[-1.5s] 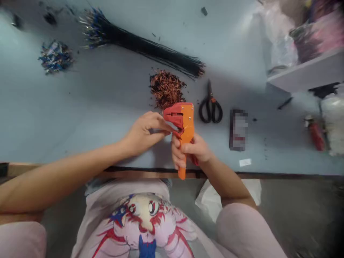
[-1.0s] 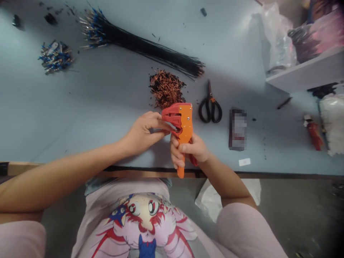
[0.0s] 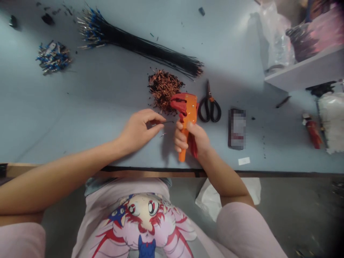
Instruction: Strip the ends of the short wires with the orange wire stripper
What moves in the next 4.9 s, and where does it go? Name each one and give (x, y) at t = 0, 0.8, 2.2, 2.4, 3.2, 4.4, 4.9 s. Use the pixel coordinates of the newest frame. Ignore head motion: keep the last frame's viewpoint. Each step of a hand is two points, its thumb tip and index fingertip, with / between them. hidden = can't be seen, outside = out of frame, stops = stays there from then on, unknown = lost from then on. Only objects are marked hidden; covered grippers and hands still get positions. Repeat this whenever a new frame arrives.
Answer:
orange and red wire stripper: (189, 117) (198, 112) (183, 120) (183, 120) (187, 123) (185, 124) (184, 125)
short black wire with blue connector: (166, 122) (153, 103) (156, 108) (157, 108) (160, 110) (158, 109) (159, 112)
left hand: (162, 125)/(165, 123) (151, 105)/(151, 108) (153, 107)/(153, 112) (154, 109)/(153, 112) (159, 111)/(158, 112) (156, 108)/(157, 112) (157, 112)/(158, 116)
right hand: (188, 121)/(182, 130) (192, 127)/(183, 119) (178, 136)/(171, 128) (179, 135)/(170, 129) (177, 137)/(177, 142) (178, 143)/(172, 137) (177, 143)/(172, 141)

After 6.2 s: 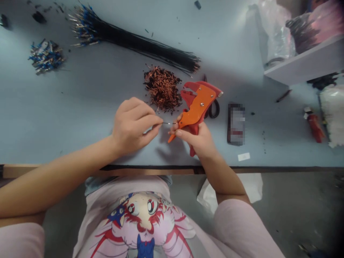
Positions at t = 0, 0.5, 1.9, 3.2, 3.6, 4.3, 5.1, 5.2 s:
orange and red wire stripper: (197, 110) (195, 113) (188, 113) (179, 123) (179, 123) (181, 123) stops
short black wire with blue connector: (164, 123) (167, 131) (152, 100) (155, 111) stops
left hand: (161, 124)/(163, 125) (165, 130)/(165, 131) (153, 104)/(150, 104) (152, 110)/(154, 113) (153, 111)/(153, 115) (154, 112)/(155, 111) (151, 113)/(152, 116) (151, 114)/(153, 117)
right hand: (175, 132)/(179, 122) (172, 133)/(177, 130) (176, 136)/(171, 122) (171, 146)/(166, 137) (171, 144)/(166, 139) (172, 142)/(172, 143) (171, 142)/(176, 147) (171, 142)/(178, 148)

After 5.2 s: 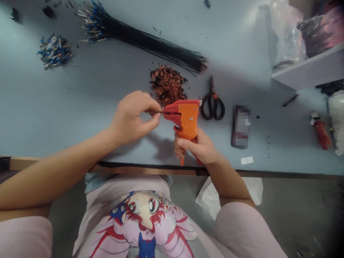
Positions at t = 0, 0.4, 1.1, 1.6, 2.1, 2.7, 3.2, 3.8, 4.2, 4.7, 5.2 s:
orange and red wire stripper: (188, 124) (188, 120) (209, 115) (242, 103) (211, 104) (188, 118) (186, 124) (186, 124) (186, 124) (185, 125) (182, 125)
short black wire with blue connector: (162, 113) (162, 110) (173, 130) (159, 100) (158, 96) (169, 116) (172, 127) (173, 127) (173, 128) (172, 128) (169, 129)
left hand: (157, 113)/(158, 116) (158, 112)/(158, 115) (168, 131)/(166, 133) (157, 102)/(157, 105) (159, 97)/(156, 94) (165, 118)/(165, 118) (177, 128)/(177, 124) (176, 129)/(176, 127) (174, 130)/(175, 128) (174, 129)/(176, 126) (167, 130)/(173, 125)
right hand: (176, 142)/(182, 149) (179, 140)/(179, 141) (179, 133)/(187, 125) (207, 116)/(213, 111) (199, 135)/(194, 106) (184, 137)/(174, 125) (190, 147)/(175, 142) (189, 142)/(178, 144) (186, 143)/(178, 144) (185, 142)/(177, 144) (189, 144)/(175, 144)

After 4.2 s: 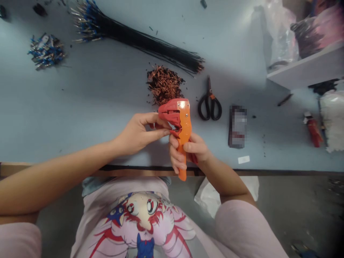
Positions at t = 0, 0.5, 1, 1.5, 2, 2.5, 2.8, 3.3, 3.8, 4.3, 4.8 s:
orange and red wire stripper: (184, 126) (182, 127) (180, 127) (182, 127) (182, 128) (193, 111) (180, 120) (190, 114) (187, 118) stops
short black wire with blue connector: (170, 130) (169, 130) (167, 131) (167, 131) (166, 133) (160, 115) (156, 100) (163, 116) (171, 136) stops
left hand: (172, 132)/(173, 130) (172, 131)/(173, 127) (165, 132)/(171, 127) (165, 133)/(166, 132) (163, 134)/(169, 130) (158, 118)/(159, 118) (152, 105)/(157, 100) (161, 118)/(162, 120) (168, 138)/(171, 136) (168, 140)/(171, 137) (170, 141)/(171, 135)
right hand: (184, 145)/(176, 146) (183, 145)/(175, 145) (186, 146)/(173, 146) (179, 145)/(174, 145) (177, 145)/(176, 150) (198, 119)/(181, 124) (178, 133)/(171, 129) (178, 130)/(175, 121) unknown

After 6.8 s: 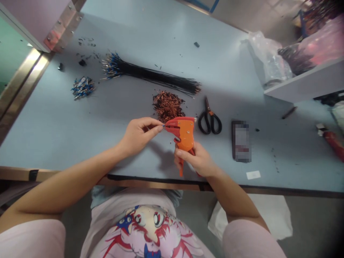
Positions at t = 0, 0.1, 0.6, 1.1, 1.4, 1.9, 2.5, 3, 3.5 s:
orange and red wire stripper: (185, 138) (185, 139) (191, 131) (186, 136) stops
short black wire with blue connector: (164, 126) (164, 126) (160, 120) (163, 126) stops
left hand: (163, 127)/(163, 128) (163, 127)/(163, 128) (158, 122)/(159, 122) (159, 125)/(161, 125) (160, 127)/(162, 127) stops
right hand: (175, 152)/(180, 159) (174, 152)/(180, 159) (181, 146)/(179, 143) (176, 153)/(176, 151) (175, 153)/(176, 153) (176, 151)/(181, 160) (177, 150)/(176, 154) (177, 149)/(177, 155) (176, 147)/(182, 160)

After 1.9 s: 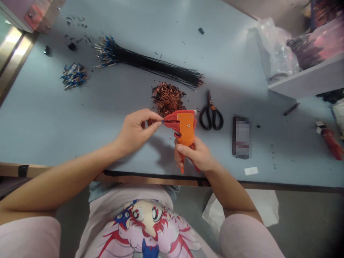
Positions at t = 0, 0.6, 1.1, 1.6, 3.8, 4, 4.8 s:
orange and red wire stripper: (186, 133) (185, 131) (186, 133) (187, 132) (194, 126) (206, 123) (202, 122)
right hand: (176, 147)/(181, 156) (177, 146)/(176, 150) (177, 145)/(176, 152) (176, 143)/(182, 156) (185, 133)/(181, 131) (196, 125)/(189, 126) (194, 123)/(190, 124)

